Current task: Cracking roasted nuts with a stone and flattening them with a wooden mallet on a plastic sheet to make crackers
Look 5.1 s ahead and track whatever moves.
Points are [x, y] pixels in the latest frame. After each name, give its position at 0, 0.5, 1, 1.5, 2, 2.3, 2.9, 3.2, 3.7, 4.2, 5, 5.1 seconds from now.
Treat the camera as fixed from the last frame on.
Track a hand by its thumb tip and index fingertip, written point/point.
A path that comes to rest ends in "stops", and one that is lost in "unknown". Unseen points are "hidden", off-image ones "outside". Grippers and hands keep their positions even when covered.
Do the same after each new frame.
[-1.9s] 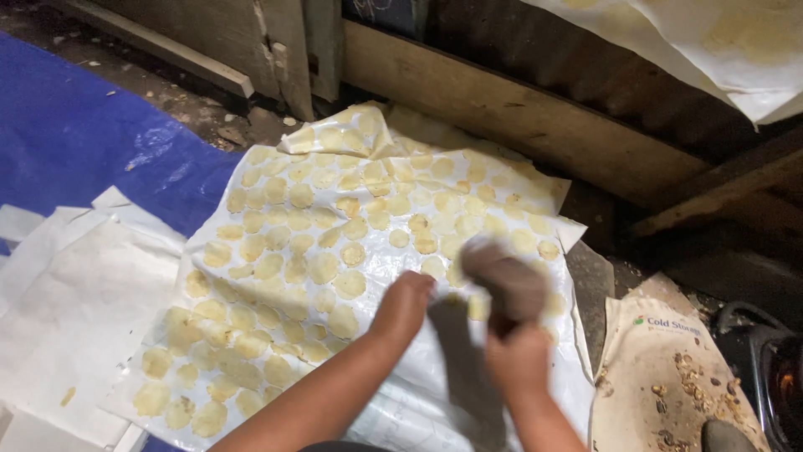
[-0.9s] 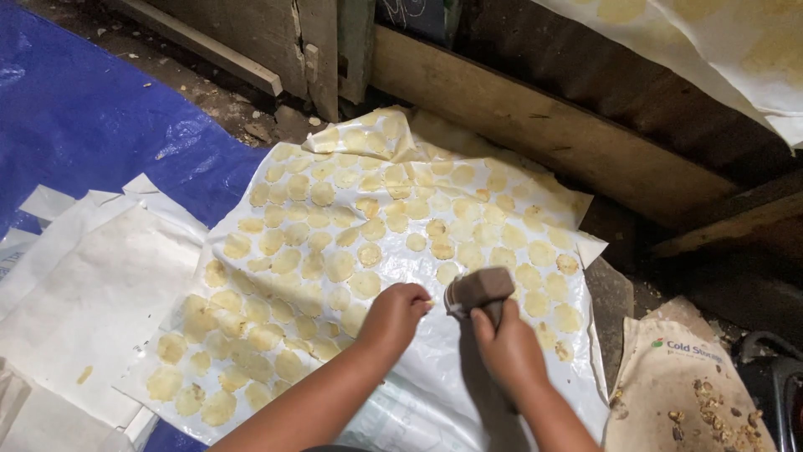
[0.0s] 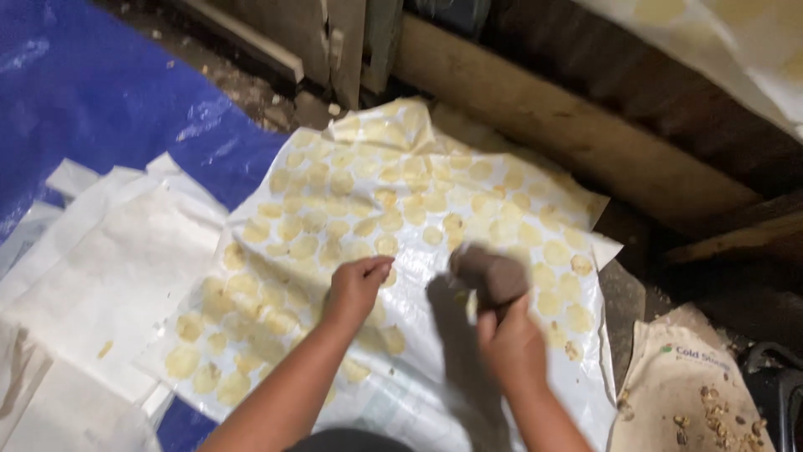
wooden mallet: [493, 284] [564, 231] [461, 257] [495, 221] [459, 240] [454, 253] [517, 350] [553, 327] [569, 302] stops
white plastic sheet with crackers: [386, 289] [386, 289] [386, 289] [386, 289] [386, 289] [397, 258] [441, 251] [449, 223] [429, 244] [462, 206] stops
left hand: [385, 271]/[390, 265] [433, 281]/[438, 278] [374, 247]/[379, 232] [418, 249]/[428, 248] [376, 223]/[383, 214] [425, 183]/[427, 177] [481, 151]/[474, 151] [519, 100]/[518, 95] [486, 219]/[477, 179] [685, 402]/outside outside outside
right hand: [488, 314]/[511, 303] [539, 266]/[556, 260] [454, 279]/[479, 280] [487, 248]/[500, 249] [453, 262]/[474, 259] [446, 275]/[469, 268] [500, 372]/[524, 349] [531, 347]/[554, 338] [619, 314]/[606, 304] outside outside outside

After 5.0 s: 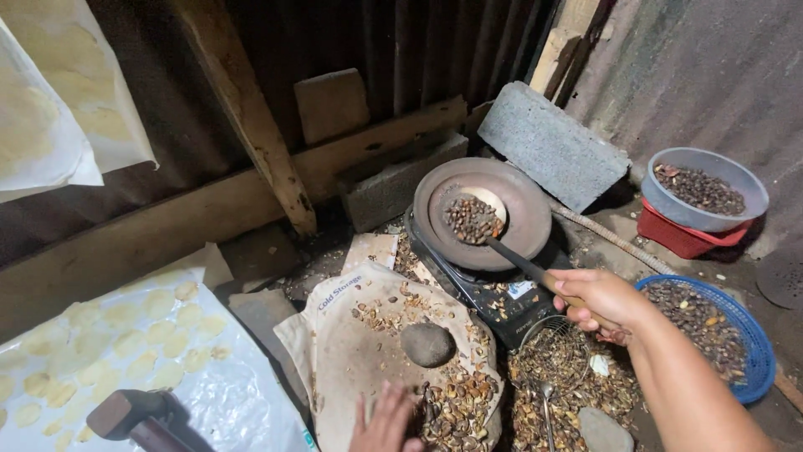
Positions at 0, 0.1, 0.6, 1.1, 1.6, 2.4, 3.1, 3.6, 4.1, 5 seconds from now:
round grey stone: [428, 344] [428, 344] [428, 344] [428, 344] [428, 344] [428, 344] [469, 371] [413, 375] [427, 367] [412, 366]
long-handled ladle: [527, 266] [525, 268] [525, 265] [529, 269] [545, 265] stops
left hand: [427, 443]/[412, 394] [405, 414]/[390, 375] [401, 405]/[381, 371] [414, 412]/[389, 371] [436, 423]/[434, 411] [372, 319]/[395, 308] [391, 386]/[390, 373] [383, 386]/[380, 369] [394, 378]/[386, 374] [388, 380]/[383, 376]
right hand: [560, 286]/[545, 275] [557, 290]/[542, 277] [560, 285]/[546, 273] [575, 294]/[559, 274] [453, 217]/[481, 205] [417, 260]/[419, 270] [458, 386]/[455, 354] [408, 390]/[395, 357] [419, 373]/[421, 342] [405, 380]/[409, 350]

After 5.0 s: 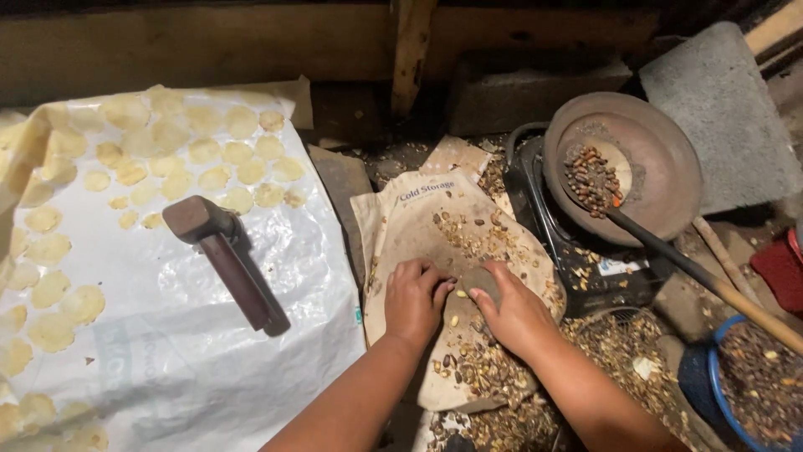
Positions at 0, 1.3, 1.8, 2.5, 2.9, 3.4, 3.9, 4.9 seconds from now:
round grey stone: [479, 285] [450, 276] [458, 281] [450, 256] [454, 257] [453, 260] [430, 261] [506, 257]
left hand: [451, 287]/[446, 282] [426, 287]/[426, 267] [432, 272]/[431, 267] [422, 277]/[423, 269] [436, 276]/[432, 268] [411, 273]/[410, 266] [420, 289]/[401, 255] [423, 283]/[433, 269]
right hand: [475, 296]/[485, 270] [447, 296]/[447, 262] [455, 294]/[457, 261] [449, 266]/[451, 239] [455, 265]/[463, 230] [443, 267]/[450, 237] [431, 276]/[428, 245] [465, 307]/[456, 295]

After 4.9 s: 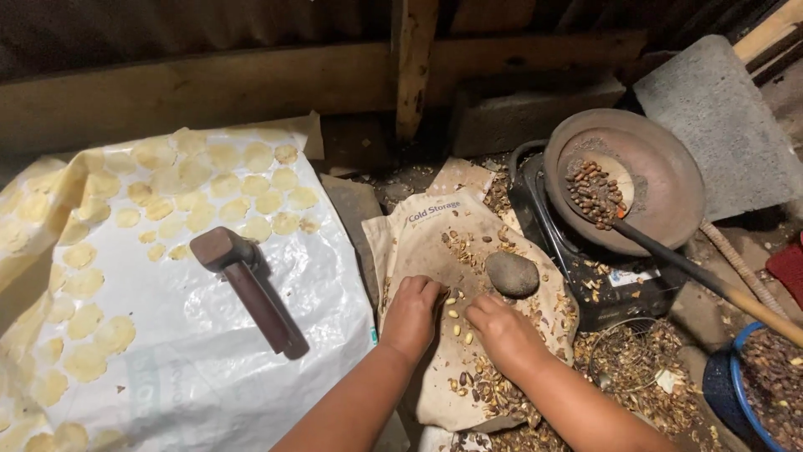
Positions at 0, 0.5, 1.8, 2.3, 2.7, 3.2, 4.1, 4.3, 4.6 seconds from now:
wooden mallet: [241, 279] [241, 279] [241, 279] [241, 279] [241, 279] [241, 279] [311, 268] [341, 234] [334, 213]
handful of shelled nut kernels: [458, 326] [458, 326] [466, 323] [436, 324] [411, 325] [408, 317] hidden hidden hidden
left hand: [433, 303]/[442, 288] [426, 291]/[423, 293] [409, 285]/[425, 306] [414, 310]/[430, 306] [413, 304]/[423, 311] [407, 297]/[420, 298] [262, 257]/[268, 245] [302, 247]/[305, 247] [294, 243]/[287, 238]
right hand: [474, 325]/[466, 314] [480, 322]/[467, 326] [460, 333]/[461, 329] [457, 308]/[451, 311] [455, 288]/[447, 282] [423, 325]/[417, 303] [306, 288]/[331, 288] [341, 250]/[362, 259] [328, 234]/[348, 252]

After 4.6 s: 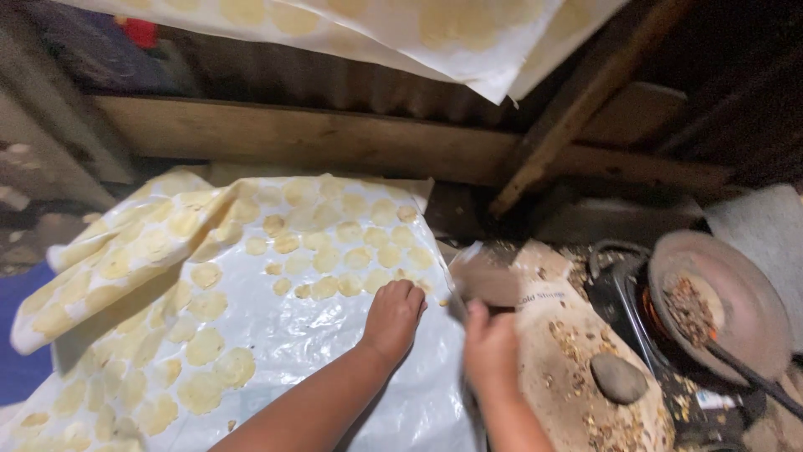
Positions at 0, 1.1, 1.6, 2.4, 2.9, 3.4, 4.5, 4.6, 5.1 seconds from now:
wooden mallet: [487, 289] [457, 293] [453, 291] [441, 279] [485, 260] [418, 300] [466, 262] [401, 308] [396, 305]
left hand: [425, 305]/[420, 299] [403, 310]/[396, 304] [400, 309]/[395, 308] [384, 308]/[381, 305] [406, 310]/[397, 301] [361, 310]/[359, 306] [381, 318]/[375, 305] [352, 309]/[352, 308] [342, 331]/[334, 325]
right hand: [476, 308]/[483, 327] [448, 306]/[470, 312] [441, 304]/[464, 312] [430, 295]/[453, 300] [455, 280]/[472, 283] [413, 317]/[435, 321] [427, 279]/[433, 310] [396, 328]/[406, 330] [389, 325]/[416, 325]

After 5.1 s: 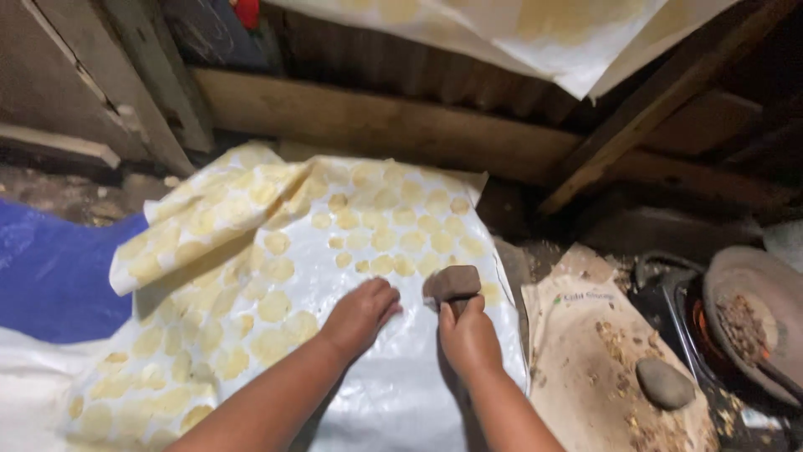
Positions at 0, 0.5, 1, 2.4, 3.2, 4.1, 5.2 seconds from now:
wooden mallet: [454, 290] [470, 264] [429, 271] [460, 361] [491, 282] [461, 268] [477, 288]
white plastic sheet with crackers: [321, 299] [321, 299] [321, 299] [348, 285] [346, 297] [351, 299] [472, 274]
long-handled ladle: [773, 373] [773, 373] [773, 373] [773, 373] [773, 373] [773, 373] outside
left hand: [402, 308]/[393, 302] [410, 290]/[417, 269] [355, 274]/[352, 257] [430, 177]/[434, 164] [420, 320]/[405, 262] [359, 257]/[332, 222] [630, 441]/[626, 420]
right hand: [446, 308]/[469, 312] [453, 281]/[475, 287] [427, 289]/[443, 289] [458, 391]/[473, 369] [481, 296]/[502, 304] [453, 281]/[476, 290] outside

